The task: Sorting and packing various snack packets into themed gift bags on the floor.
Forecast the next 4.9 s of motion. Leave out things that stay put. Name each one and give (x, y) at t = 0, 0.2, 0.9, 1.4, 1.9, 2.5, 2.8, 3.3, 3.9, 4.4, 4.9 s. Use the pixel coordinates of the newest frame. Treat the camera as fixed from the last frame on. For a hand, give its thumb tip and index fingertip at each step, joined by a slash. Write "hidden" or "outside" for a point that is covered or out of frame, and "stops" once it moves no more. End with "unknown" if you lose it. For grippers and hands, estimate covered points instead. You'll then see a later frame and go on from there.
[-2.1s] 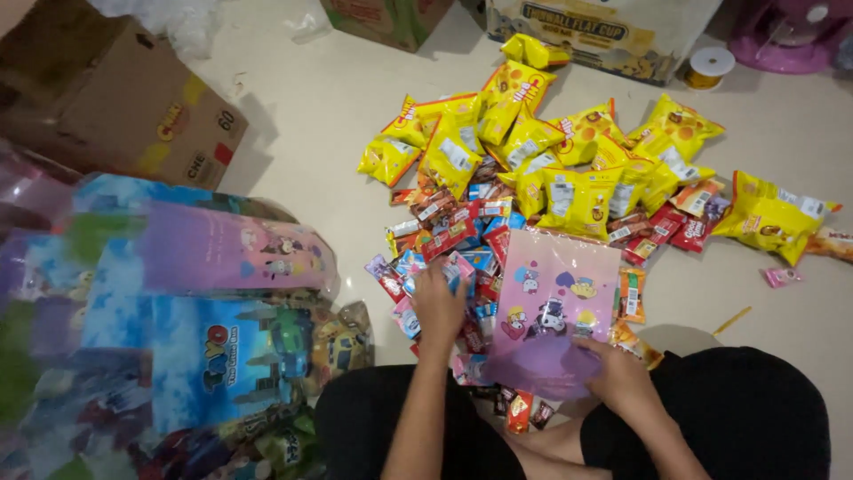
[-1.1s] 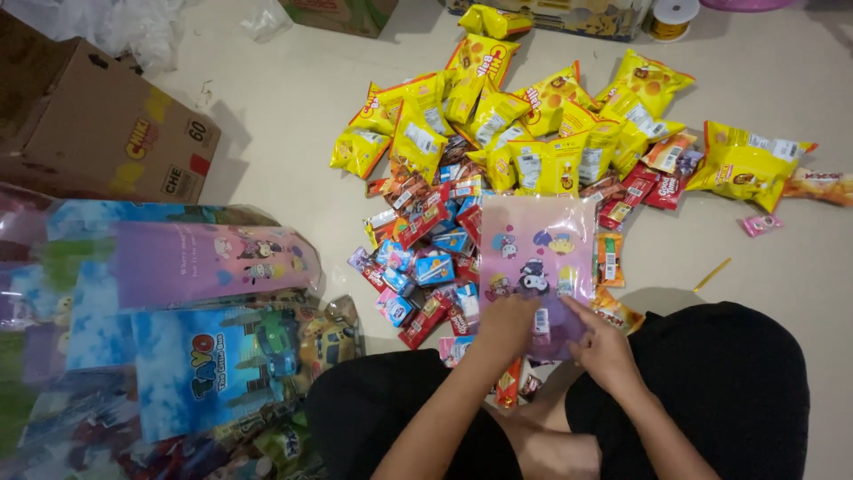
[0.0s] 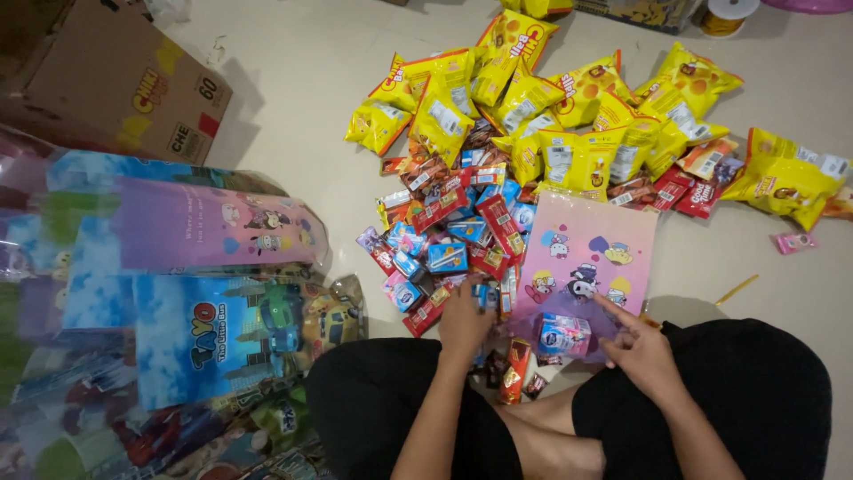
small red snack packet: (490, 261) (490, 261) (490, 261) (465, 267) (588, 316) (576, 325) stops
gold wafer stick packet: hidden hidden hidden (506, 281) (506, 281) (508, 263) (500, 272) (593, 313) (569, 315) stops
red cookie packet: (428, 311) (428, 311) (428, 311) (428, 311) (428, 311) (428, 311) (428, 311) (428, 311) (428, 311) (436, 298) (440, 293)
left hand: (491, 311)/(475, 280) (475, 303)/(461, 279) (471, 259)/(477, 255) (469, 278)/(459, 280) (561, 314)/(572, 310) (522, 269)/(514, 266) (512, 285)/(499, 270) (572, 314)/(580, 307) (506, 302)/(523, 283) (434, 312)/(417, 286) (442, 303)/(428, 281)

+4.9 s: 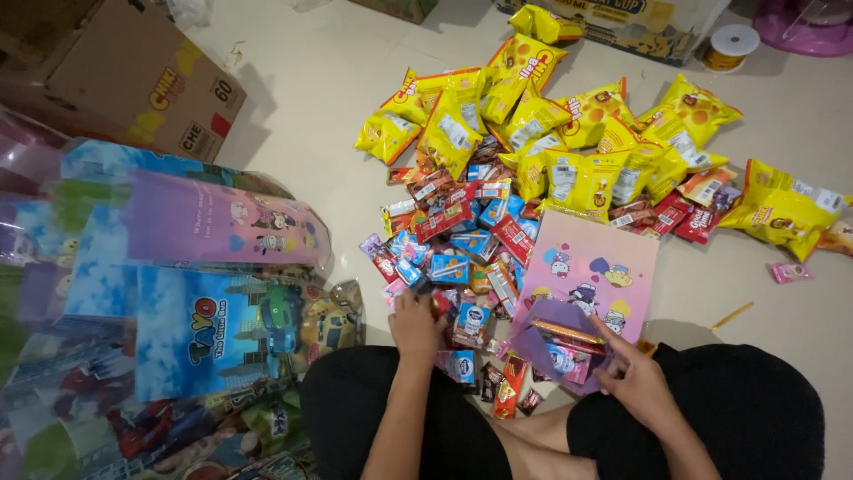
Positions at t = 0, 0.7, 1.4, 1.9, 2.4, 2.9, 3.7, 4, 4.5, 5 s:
red cookie packet: (441, 305) (461, 313) (400, 290) (382, 319) stops
blue and brown milk carton: (472, 321) (472, 321) (472, 321) (472, 321) (474, 328) (494, 324) (485, 308) stops
left hand: (441, 316)/(428, 294) (443, 304)/(441, 297) (442, 307)/(435, 299) (455, 317)/(455, 310) (485, 345)/(460, 310) (498, 358)/(484, 297) (476, 333)/(472, 300) (476, 334)/(473, 302) (488, 335)/(472, 309) (489, 329)/(480, 305)
right hand: (594, 376)/(593, 315) (597, 377)/(593, 317) (595, 377)/(591, 317) (592, 377)/(589, 317) (594, 379)/(589, 320) (597, 374)/(590, 318) (595, 377)/(590, 317) (596, 378)/(593, 318) (603, 375)/(591, 346) (605, 375)/(598, 340)

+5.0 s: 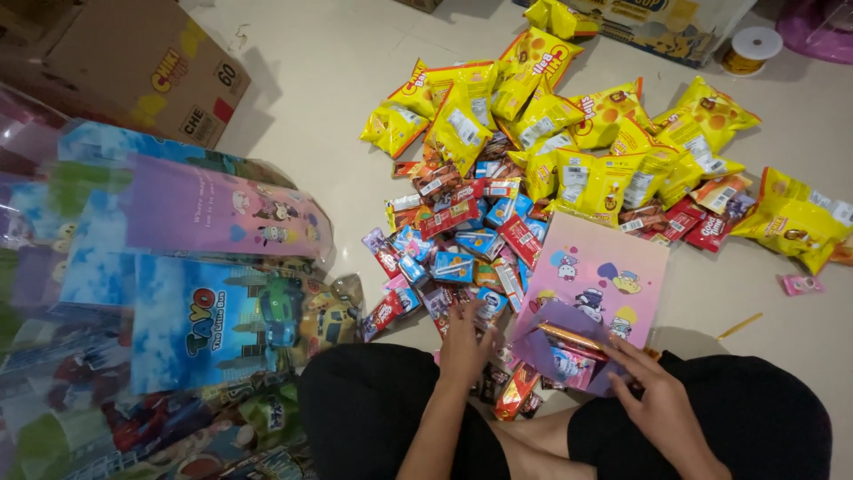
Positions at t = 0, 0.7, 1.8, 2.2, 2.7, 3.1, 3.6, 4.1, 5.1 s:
blue and brown milk carton: (489, 305) (496, 324) (486, 305) stops
brown chocolate snack packet: hidden hidden hidden hidden hidden hidden (500, 155) (519, 236) (576, 318)
left hand: (493, 328)/(485, 302) (504, 344)/(491, 315) (470, 285)/(461, 265) (464, 279)/(464, 267) (373, 279)/(374, 268) (429, 223)/(433, 210) (522, 187)/(501, 163) (533, 246)/(531, 228) (477, 280)/(485, 264)

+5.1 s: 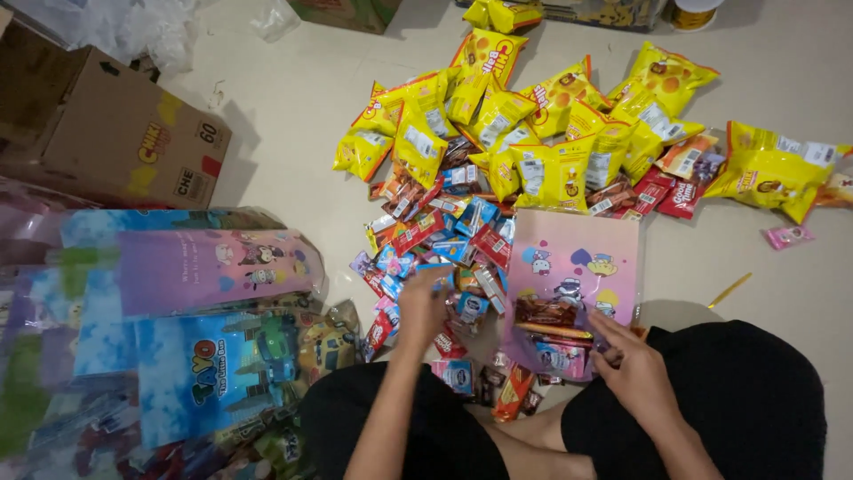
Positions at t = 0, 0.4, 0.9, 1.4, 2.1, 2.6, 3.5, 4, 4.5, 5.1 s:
pink cartoon gift bag: (570, 293) (569, 291) (570, 291) (576, 294) (571, 286) (570, 290) (578, 262) (577, 257) (569, 271) (543, 282)
yellow Chiki Balls bag: (418, 147) (418, 147) (418, 147) (424, 115) (381, 159) (365, 223) (524, 335) (571, 287) (560, 320) (567, 331)
left hand: (449, 286)/(454, 269) (434, 272)/(437, 248) (544, 168)/(509, 142) (458, 133)/(408, 115) (370, 174)/(347, 172) (367, 238)/(372, 236) (508, 332)/(502, 313) (554, 307)/(541, 279) (543, 327)/(536, 309) (474, 330)/(497, 336)
right hand: (593, 357)/(588, 314) (594, 356)/(587, 316) (592, 357)/(587, 314) (590, 367)/(591, 332) (592, 350)/(586, 308) (596, 351)/(589, 312) (599, 350)/(589, 311) (595, 350)/(600, 333) (594, 353)/(596, 333) (610, 345)/(607, 329)

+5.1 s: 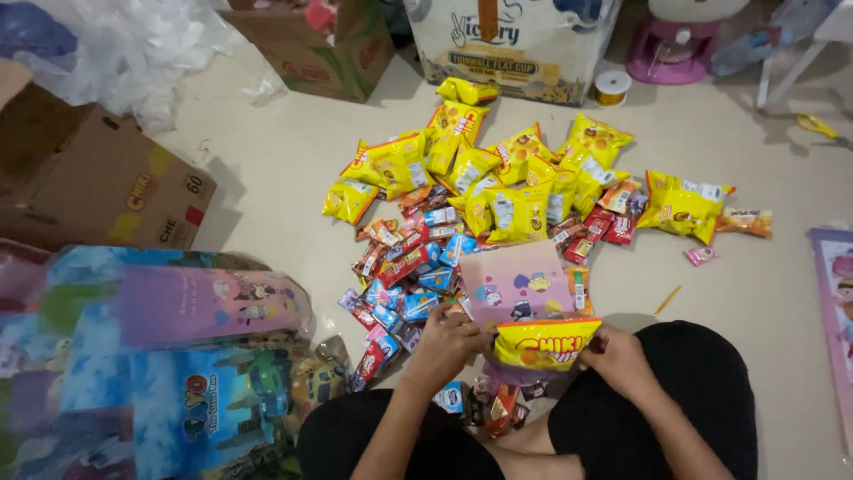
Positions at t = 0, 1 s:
pink cartoon gift bag: (520, 300) (421, 274)
left hand: (466, 344)/(486, 347) (357, 194)/(372, 194)
right hand: (581, 354)/(576, 340) (635, 220)/(638, 184)

